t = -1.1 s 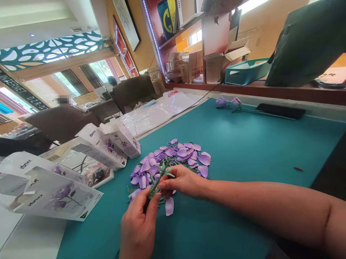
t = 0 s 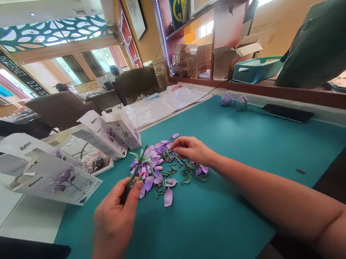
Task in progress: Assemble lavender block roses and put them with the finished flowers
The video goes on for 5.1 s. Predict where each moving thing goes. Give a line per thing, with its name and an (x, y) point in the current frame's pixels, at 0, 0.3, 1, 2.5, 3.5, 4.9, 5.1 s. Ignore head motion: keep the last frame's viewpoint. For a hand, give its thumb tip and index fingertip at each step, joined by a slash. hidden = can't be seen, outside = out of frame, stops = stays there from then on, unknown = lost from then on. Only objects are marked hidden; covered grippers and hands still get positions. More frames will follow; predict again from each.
green block rose stem with sepals: (134, 177) (139, 179) (134, 177) (154, 183) (151, 182) stops
left hand: (141, 180)/(137, 182) (148, 181)/(144, 185) (141, 180)/(138, 182) (159, 186)/(158, 184) stops
right hand: (175, 151)/(172, 151) (174, 157)/(169, 158) (185, 168)/(181, 170) (166, 181)/(163, 175) (161, 188)/(160, 176) (162, 186)/(160, 177) (162, 186)/(164, 179)

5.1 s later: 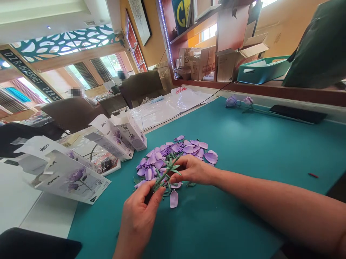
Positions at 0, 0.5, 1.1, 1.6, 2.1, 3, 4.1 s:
green block rose stem with sepals: (158, 184) (159, 184) (160, 184) (155, 188) (158, 192) (162, 199) (160, 189)
left hand: (163, 185)/(164, 186) (163, 187)/(160, 200) (165, 186)/(163, 199) (163, 190)/(165, 188) (161, 191)/(159, 184) (164, 192)/(166, 185) (166, 190)/(167, 191)
right hand: (168, 186)/(170, 180) (168, 188)/(167, 180) (168, 190)/(167, 181) (166, 188)/(161, 176) (167, 186)/(167, 176) (167, 206)/(158, 196) (166, 186)/(162, 180)

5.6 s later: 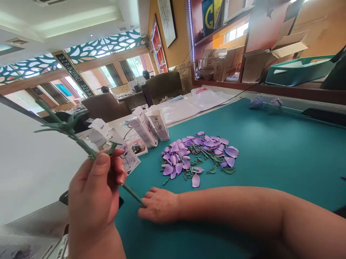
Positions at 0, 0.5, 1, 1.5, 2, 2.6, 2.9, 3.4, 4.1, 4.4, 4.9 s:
green block rose stem with sepals: (98, 158) (158, 156) (191, 154) (187, 155) (178, 154) (173, 152) (174, 152) (182, 155) (195, 159) stops
lavender block petal: hidden hidden hidden hidden hidden hidden hidden (208, 136) (202, 149) (201, 152) (201, 153)
left hand: (110, 151)/(116, 155) (157, 145)/(167, 152) (191, 149)/(196, 157) (190, 151)/(190, 162) (184, 150)/(178, 163) (178, 148)/(173, 159) (179, 148)/(174, 159) (187, 150)/(185, 160) (197, 154)/(196, 166) stops
right hand: (146, 217)/(146, 217) (170, 163)/(169, 165) (196, 151)/(190, 149) (203, 133)/(200, 134) (221, 120)/(219, 123) (220, 136)/(216, 137) (215, 139)/(208, 139) (210, 141)/(211, 142) (202, 152)/(199, 151) (201, 154)/(198, 153) (201, 156)/(199, 154)

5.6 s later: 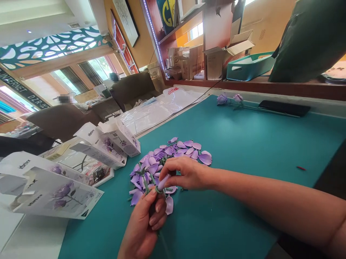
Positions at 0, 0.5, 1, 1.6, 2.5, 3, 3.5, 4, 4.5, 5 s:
green block rose stem with sepals: (157, 194) (152, 192) stops
lavender block petal: (163, 182) (158, 180) (159, 179) (158, 178) stops
lavender block petal: hidden (197, 146) (197, 145) (173, 153) (161, 176) (159, 182) stops
left hand: (160, 188)/(158, 197) (158, 186)/(156, 197) (157, 184)/(156, 199) (155, 185)/(156, 199) (154, 182)/(156, 196) (154, 186)/(153, 200) (154, 187)/(154, 202) (154, 186)/(153, 197) (155, 185)/(155, 196) (156, 185)/(156, 196)
right hand: (162, 188)/(161, 185) (192, 135)/(190, 138) (200, 146)/(199, 145) (176, 162)/(174, 155) (162, 179)/(164, 180) (162, 184)/(159, 183) (162, 182)/(162, 182) stops

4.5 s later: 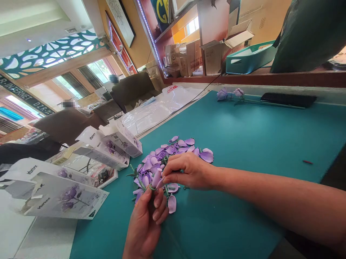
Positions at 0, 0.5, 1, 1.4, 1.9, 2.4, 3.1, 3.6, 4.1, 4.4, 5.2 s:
green block rose stem with sepals: (152, 192) (153, 192) (149, 190) (150, 190) (151, 191) (159, 194) (164, 197) (169, 199) (170, 201) stops
lavender block petal: (156, 179) (157, 178) (153, 176) (154, 176) (155, 178) (166, 180) (171, 182) (177, 188) (179, 188) stops
lavender block petal: (161, 183) (161, 183) (158, 180) (159, 179) (161, 181) (172, 186) (178, 188) (182, 196) (182, 197) stops
lavender block petal: hidden hidden (191, 148) (190, 149) (182, 143) (170, 159) (168, 163) (170, 182) (171, 186) (172, 188) (173, 191)
left hand: (156, 185)/(156, 196) (157, 185)/(157, 196) (153, 184)/(156, 187) (156, 185)/(158, 186) (156, 184)/(160, 187) (163, 186)/(173, 185) (166, 189)/(168, 198) (172, 193)/(178, 196) (173, 193)/(176, 201) (172, 194)/(175, 200) (172, 196)/(176, 203)
right hand: (162, 182)/(162, 184) (161, 183)/(162, 184) (188, 135)/(186, 137) (195, 150)/(190, 150) (186, 144)/(185, 146) (169, 160)/(169, 156) (168, 159)/(168, 157) (173, 176)/(171, 179) (172, 179)/(171, 183) (172, 179)/(172, 185) (172, 181)/(173, 188)

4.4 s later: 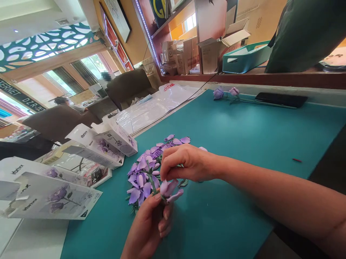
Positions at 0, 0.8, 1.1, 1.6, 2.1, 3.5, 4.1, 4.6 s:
green block rose stem with sepals: (162, 201) (162, 202) (164, 204) (164, 205) (153, 206) (137, 198) (140, 197) (143, 199)
lavender block petal: (172, 188) (173, 187) (176, 190) (178, 192) (166, 189) (140, 182) (144, 182) (147, 184)
lavender block petal: (175, 196) (176, 198) (178, 202) (180, 206) (168, 202) (145, 188) (149, 189) (152, 191)
lavender block petal: (164, 188) (166, 191) (168, 193) (169, 197) (156, 193) (132, 184) (136, 184) (139, 185)
left hand: (164, 193)/(168, 199) (164, 196)/(169, 202) (166, 197)/(172, 203) (168, 198)/(173, 203) (156, 198)/(162, 208) (143, 192)/(142, 202) (145, 189)/(144, 203) (146, 192)/(148, 206)
right hand: (164, 178)/(164, 184) (165, 181)/(165, 188) (166, 182)/(168, 190) (166, 184)/(168, 194) (169, 150)/(163, 152) (201, 150)/(195, 148) (201, 152)/(196, 151) (174, 149)/(177, 147)

